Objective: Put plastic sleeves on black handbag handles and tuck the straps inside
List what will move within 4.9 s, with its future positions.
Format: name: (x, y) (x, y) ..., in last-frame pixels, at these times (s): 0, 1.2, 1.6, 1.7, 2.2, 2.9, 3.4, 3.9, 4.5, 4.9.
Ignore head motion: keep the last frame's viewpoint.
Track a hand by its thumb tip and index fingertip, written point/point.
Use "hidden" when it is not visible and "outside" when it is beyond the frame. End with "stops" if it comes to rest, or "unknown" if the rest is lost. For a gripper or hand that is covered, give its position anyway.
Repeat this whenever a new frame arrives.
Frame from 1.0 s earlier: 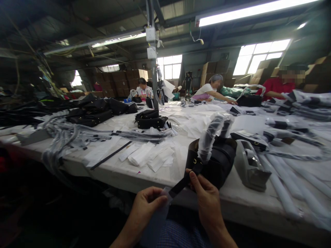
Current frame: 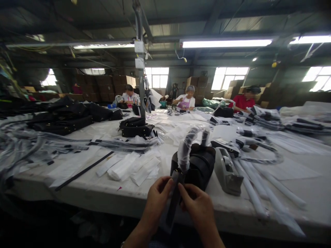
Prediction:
black handbag: (194, 167) (192, 172) (195, 171) (194, 169) (194, 177) (193, 176) (192, 173) stops
clear plastic sleeve: (170, 202) (168, 208) (171, 206) (174, 199) (177, 188) (177, 187) (176, 192) (176, 191) (180, 194) (181, 194)
left hand: (174, 181)/(176, 180) (165, 230)/(171, 224) (179, 192)/(178, 194) (180, 192)/(178, 194) (181, 193)/(176, 192) (180, 192)/(176, 191) (179, 194)/(177, 192) (175, 190)/(176, 191) (180, 194)/(179, 206) (182, 195)/(180, 206)
right hand: (178, 184)/(178, 190) (178, 180)/(180, 197) (178, 180)/(181, 199) (185, 180)/(186, 197) (236, 167)/(236, 173) (236, 185)/(239, 188) (180, 185)/(181, 196) (183, 192)/(182, 197) (183, 192)/(180, 192) (181, 191)/(180, 195)

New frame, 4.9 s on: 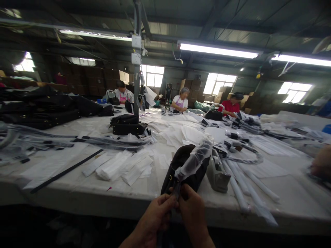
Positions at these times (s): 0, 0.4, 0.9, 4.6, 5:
black handbag: (185, 172) (186, 172) (186, 173) hidden (190, 148)
clear plastic sleeve: (176, 193) (173, 194) (175, 194) hidden (169, 180)
coiled plastic-wrapped strap: hidden hidden hidden (127, 124) (165, 147)
left hand: (177, 194)/(175, 205) (172, 194)/(173, 201) (174, 194)/(174, 203) (129, 117)/(129, 124) (167, 151)/(175, 145)

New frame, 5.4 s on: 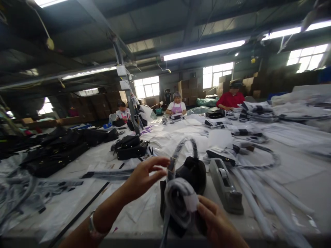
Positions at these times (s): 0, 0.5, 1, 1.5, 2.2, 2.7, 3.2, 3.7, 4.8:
black handbag: (185, 192) (185, 202) (186, 202) (189, 200) (174, 190) (170, 189) (166, 194) (170, 209) (169, 208)
coiled plastic-wrapped strap: (180, 200) (185, 153) (186, 153) (179, 154) (164, 154) (159, 156) (158, 159) (170, 166) (167, 171)
brown and white paper strip: (184, 174) (184, 174) (184, 174) (184, 174) (184, 174) (184, 174) (185, 161) (175, 164) (179, 168)
left hand: (170, 172)/(173, 163) (183, 155)/(181, 153) (183, 156)/(181, 153) (179, 157)/(178, 156) (165, 159)/(160, 156) (160, 160)/(155, 158) (158, 162)/(157, 160) (172, 171)/(169, 167) (167, 179)/(166, 174)
right hand: (195, 204)/(186, 204) (183, 159)/(181, 159) (182, 155)/(179, 156) (179, 156)/(176, 154) (199, 178)/(195, 175) (185, 176)/(187, 174) (187, 167)/(186, 164) (173, 168)/(170, 172) (180, 164)/(168, 171)

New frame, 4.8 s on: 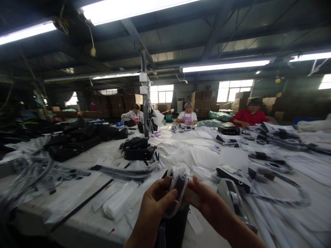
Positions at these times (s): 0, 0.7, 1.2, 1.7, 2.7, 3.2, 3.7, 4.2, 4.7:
black handbag: (175, 222) (177, 222) (174, 227) (179, 231) (182, 219) (181, 216) (179, 217) (174, 226) (176, 224)
coiled plastic-wrapped strap: (178, 181) (177, 182) (177, 186) (178, 187) (178, 186) (177, 184) (180, 186) (178, 188) (182, 188)
brown and white paper strip: (188, 180) (176, 191) (171, 192) (172, 192) (174, 195) (172, 194) (177, 196) stops
left hand: (178, 190)/(175, 183) (177, 196)/(176, 188) (171, 198)/(174, 193) (167, 214)/(177, 195) (179, 196)/(171, 190) (176, 196)/(168, 189) (178, 197)/(172, 193) (181, 203)/(176, 198) (178, 199)/(176, 197)
right hand: (192, 176)/(178, 182) (178, 191)/(175, 188) (174, 196)/(175, 197) (175, 200)/(175, 206) (243, 206)/(245, 212) (254, 218)/(248, 220) (224, 227)/(223, 236) (181, 200)/(186, 218) (186, 195)/(184, 211)

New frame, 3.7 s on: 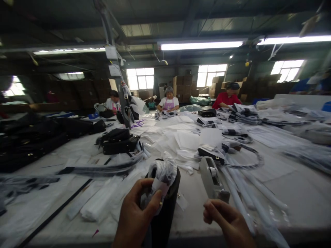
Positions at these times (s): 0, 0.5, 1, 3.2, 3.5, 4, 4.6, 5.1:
black handbag: (163, 210) (157, 223) (160, 219) (172, 179) (176, 197) (176, 197) (171, 195) (171, 198)
brown hang tag with string: hidden hidden hidden (145, 157) (149, 178) (196, 203) (184, 189) (178, 184)
left hand: (160, 190)/(155, 185) (164, 196)/(160, 190) (160, 193)/(159, 189) (141, 139)/(141, 145) (161, 144)/(158, 152) (165, 157)/(164, 160) (169, 170)/(168, 174) (157, 160)/(157, 164)
right hand: (206, 205)/(205, 210) (164, 192)/(171, 207) (169, 185)/(169, 199) (182, 179)/(180, 172) (158, 171)/(161, 149) (187, 179)/(182, 181) (175, 172)/(174, 169) (179, 186)/(178, 180)

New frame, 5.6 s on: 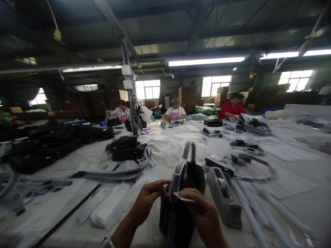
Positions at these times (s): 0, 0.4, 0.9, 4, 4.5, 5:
black handbag: (182, 205) (179, 209) (180, 211) (173, 132) (188, 129) (188, 129)
brown hang tag with string: (184, 198) (178, 188) (171, 198) hidden hidden hidden
left hand: (166, 189)/(170, 182) (172, 191)/(175, 183) (166, 193)/(163, 181) (171, 124)/(171, 125) (170, 140)/(169, 140) (180, 144)/(181, 144)
right hand: (184, 200)/(180, 201) (175, 190)/(175, 165) (182, 185)/(182, 174) unknown

